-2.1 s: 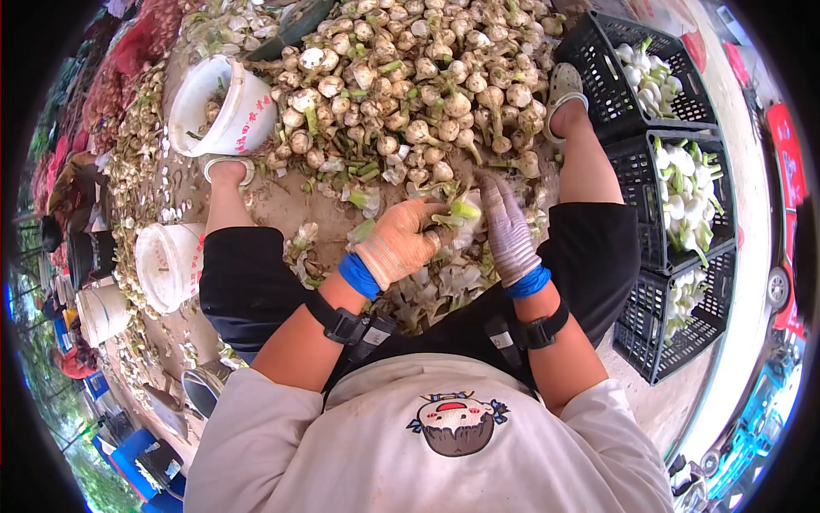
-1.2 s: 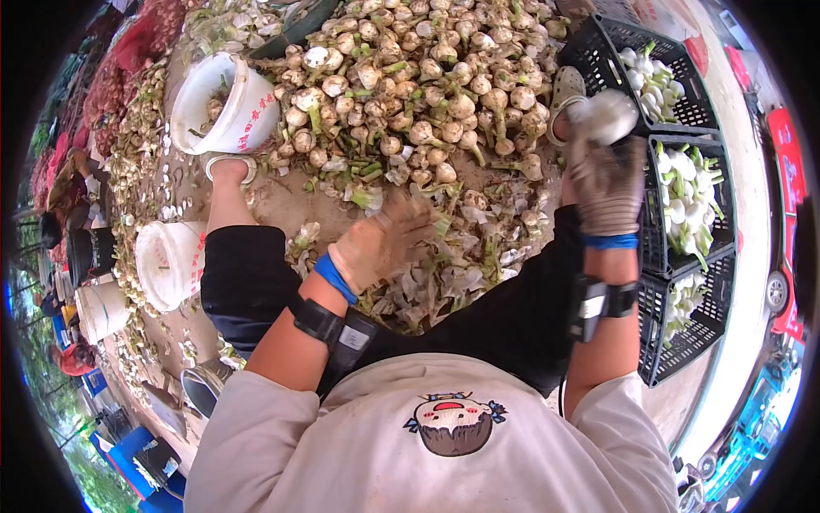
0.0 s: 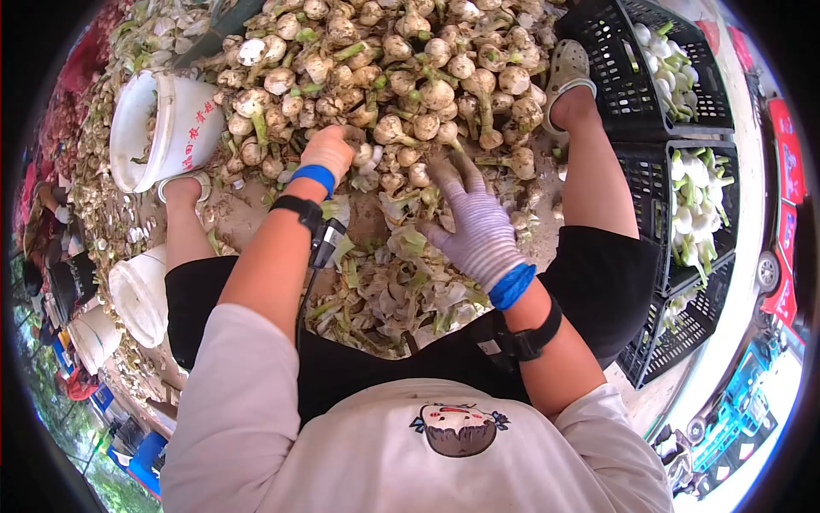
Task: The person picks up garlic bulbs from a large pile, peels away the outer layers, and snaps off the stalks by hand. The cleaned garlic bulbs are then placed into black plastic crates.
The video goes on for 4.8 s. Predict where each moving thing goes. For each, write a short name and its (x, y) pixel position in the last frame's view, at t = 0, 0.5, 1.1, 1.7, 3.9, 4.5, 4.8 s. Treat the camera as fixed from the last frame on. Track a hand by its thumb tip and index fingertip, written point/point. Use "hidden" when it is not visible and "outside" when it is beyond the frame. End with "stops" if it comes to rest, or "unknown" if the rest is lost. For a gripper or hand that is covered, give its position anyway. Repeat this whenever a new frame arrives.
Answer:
garlic bulb with short stalk: (357, 145) (396, 261) (445, 326) (428, 302) hidden hidden hidden
garlic bulb with thick stalk: hidden hidden hidden hidden (452, 296) (430, 305) (458, 265)
small peeling knife: hidden (357, 255) (356, 265) (356, 276) hidden hidden hidden
left hand: (348, 149)/(348, 133) (371, 246)/(374, 240) (432, 369)/(442, 349) (375, 277)/(381, 245) (412, 308)/(409, 280) (369, 282)/(390, 260) (402, 332)/(407, 286)
right hand: (427, 223)/(438, 170) (402, 281)/(399, 232) (467, 279)/(437, 288) (459, 287)/(430, 285) (489, 280)/(447, 279) (450, 253)/(418, 264) (472, 226)/(439, 230)

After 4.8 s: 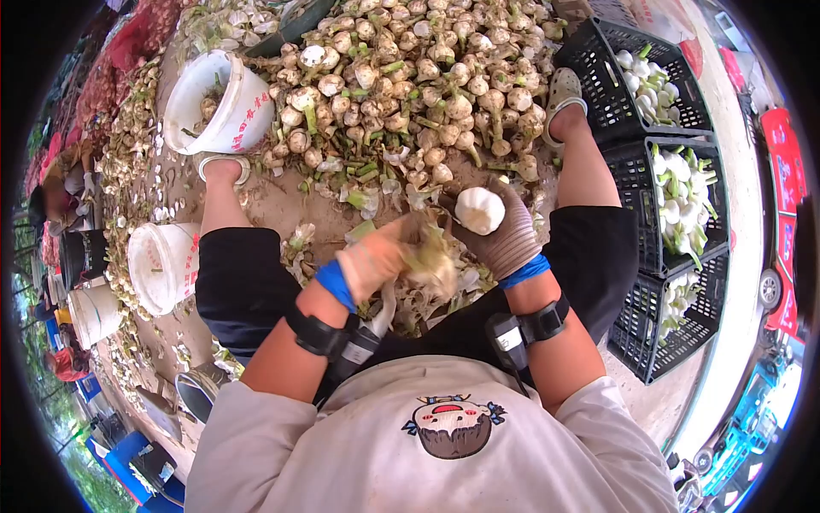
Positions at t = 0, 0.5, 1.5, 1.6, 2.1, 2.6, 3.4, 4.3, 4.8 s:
garlic bulb with pale green stalk: hidden (453, 130) (452, 212) (461, 210) (479, 241) (566, 188) hidden hidden hidden
large garlic bulb with long stalk: hidden hidden hidden hidden hidden hidden (476, 155) (463, 229) (397, 371)
left hand: (433, 257)/(437, 228) (453, 148)/(446, 128) (429, 217)/(422, 197) (438, 223)/(433, 198) (399, 202)/(397, 181) (427, 214)/(421, 181) (454, 112)/(449, 107) (437, 228)/(452, 213) (429, 219)/(430, 194)
right hand: (489, 177)/(464, 181) (540, 119)/(521, 125) (452, 207)/(452, 176) (487, 184)/(467, 182) (520, 180)/(471, 199) (591, 169)/(566, 161) (470, 176)/(491, 126) (478, 199)/(478, 172) (413, 268)/(380, 290)

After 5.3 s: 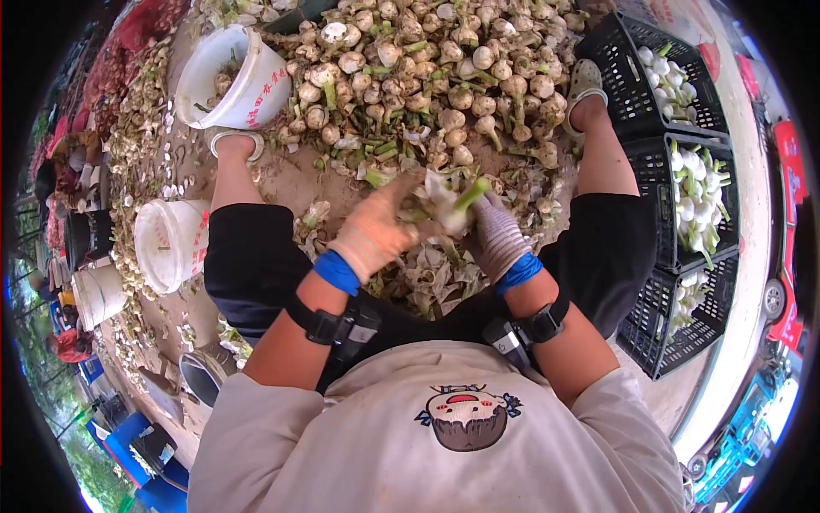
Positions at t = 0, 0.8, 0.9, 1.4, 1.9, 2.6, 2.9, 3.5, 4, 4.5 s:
large garlic bulb with long stalk: (451, 214) (483, 206) (477, 228) (462, 206) (506, 181) (511, 171) (482, 156) (463, 155) (481, 149) (469, 144)
small peeling knife: hidden hidden hidden hidden hidden (378, 177) (441, 168) (416, 165) (430, 167) (442, 169)
left hand: (439, 230)/(423, 177) (424, 184)/(426, 158) (420, 157)/(419, 139) (420, 173)/(436, 172) (377, 186)/(396, 185) (399, 166)/(400, 161) (425, 169)/(421, 157) (441, 162)/(444, 156) (395, 173)/(397, 166) (428, 180)/(422, 171)
right hand: (455, 207)/(455, 185) (493, 219)/(483, 175) (505, 234)/(468, 193) (497, 181)/(480, 173) (535, 160)/(506, 152) (538, 146)/(509, 147) (498, 134)/(487, 138) (466, 149)/(466, 134) (504, 125)/(484, 136) (489, 121)/(479, 135)

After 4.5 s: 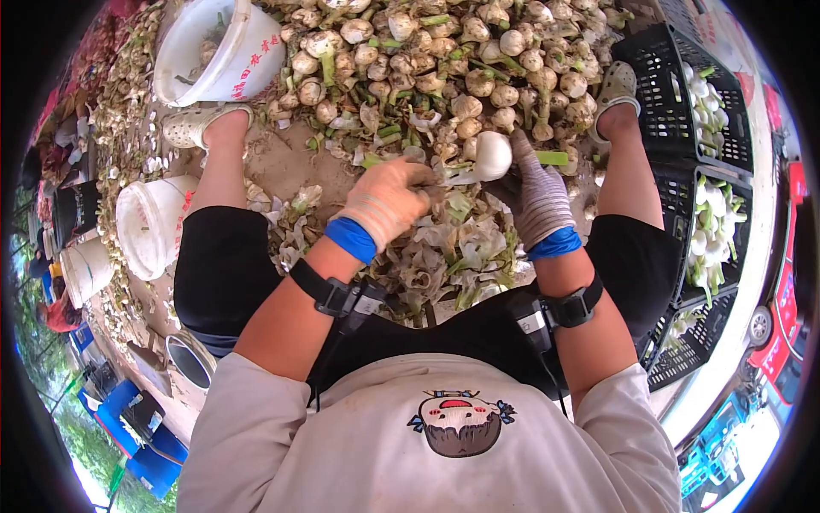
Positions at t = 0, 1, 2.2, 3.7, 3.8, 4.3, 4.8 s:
garlic bulb with green stalk: hidden (442, 193) (482, 245) (732, 296) (720, 311) hidden hidden
garlic bulb with thick green stalk: (310, 92) (310, 92) (310, 92) (310, 92) (310, 92) (423, 156) (462, 219)
small peeling knife: (455, 181) (412, 188) (409, 201) hidden hidden hidden hidden
left hand: (436, 193)/(430, 178) (438, 184)/(436, 191) (426, 211)/(438, 186) (344, 133)/(322, 113) (309, 115)/(294, 88) (383, 152)/(378, 128) (427, 210)/(424, 194)
right hand: (520, 133)/(503, 144) (430, 212)/(447, 159) (505, 230)/(476, 226) (721, 291)/(715, 257) (720, 312)/(717, 282) (403, 160)/(438, 134) (444, 262)/(474, 192)

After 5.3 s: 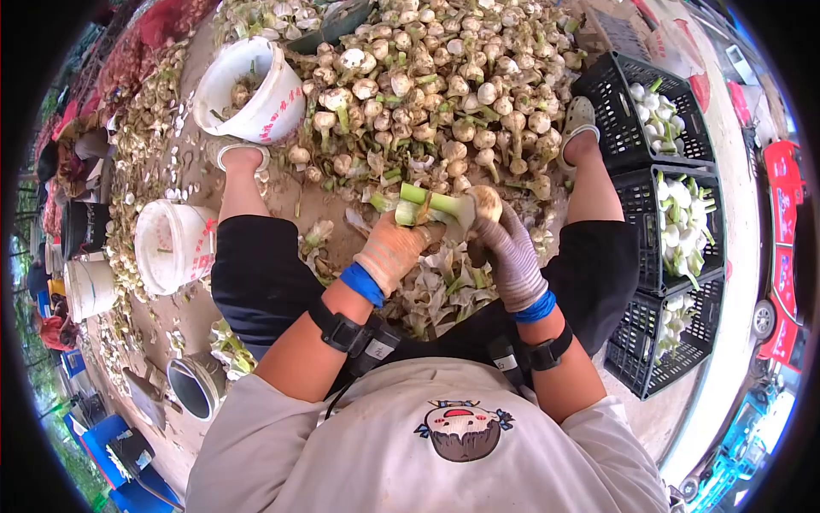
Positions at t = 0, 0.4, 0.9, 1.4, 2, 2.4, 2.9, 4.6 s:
garlic bulb with thick green stalk: (482, 205) (483, 217) (472, 218) (460, 228) (463, 187) (630, 75) hidden hidden
small dirty garlic bulb: (314, 173) (314, 173) (314, 173) (314, 173) (314, 173) (359, 184) (430, 205) (452, 238)
left hand: (439, 238)/(440, 218) (395, 208)/(384, 187) (449, 222)/(444, 197) (426, 214)/(434, 192) (435, 202)/(431, 187) (316, 175)/(314, 164) (416, 196)/(411, 184) (438, 243)/(444, 218)
right hand: (484, 224)/(473, 204) (501, 188)/(487, 181) (482, 190)/(487, 183) (480, 194)/(456, 199) (472, 144)/(458, 150) (608, 124)/(592, 108) (419, 204)/(428, 170) (447, 259)/(451, 224)

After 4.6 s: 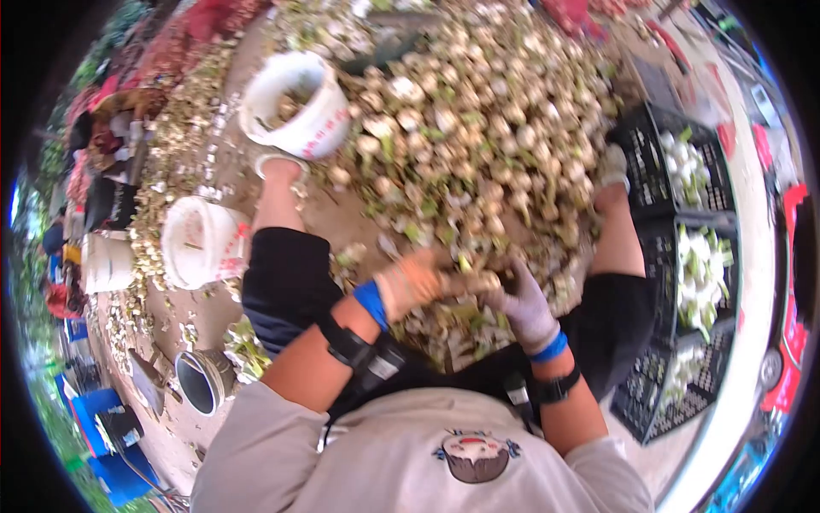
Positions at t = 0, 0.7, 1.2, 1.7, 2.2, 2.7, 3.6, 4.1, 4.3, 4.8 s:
small dirty garlic bulb: (482, 282) (293, 91) hidden hidden hidden hidden hidden hidden hidden hidden
large garlic bulb with green stalk: hidden hidden (455, 172) (489, 257) (520, 276) (495, 263) (484, 240) (694, 142) hidden hidden
brown-skinned garlic bulb: (382, 186) (382, 186) (382, 186) (382, 186) (382, 186) (382, 186) (382, 186) (382, 186) (392, 182) (472, 246)
left hand: (474, 291)/(481, 267) (300, 107)/(276, 86) (436, 179)/(432, 165) (477, 250)/(465, 230) (497, 281)/(509, 264) (454, 250)/(462, 232) (455, 252)/(455, 228) (394, 202)/(374, 192) (397, 189)/(389, 178) (475, 224)/(464, 213)
right hand: (479, 305)/(487, 273) (460, 151)/(480, 137) (461, 178)/(463, 152) (485, 276)/(490, 232) (553, 246)/(543, 229) (520, 236)/(493, 240) (489, 234)/(496, 218) (634, 187)/(636, 168) (554, 180)/(544, 183) (465, 260)/(479, 220)

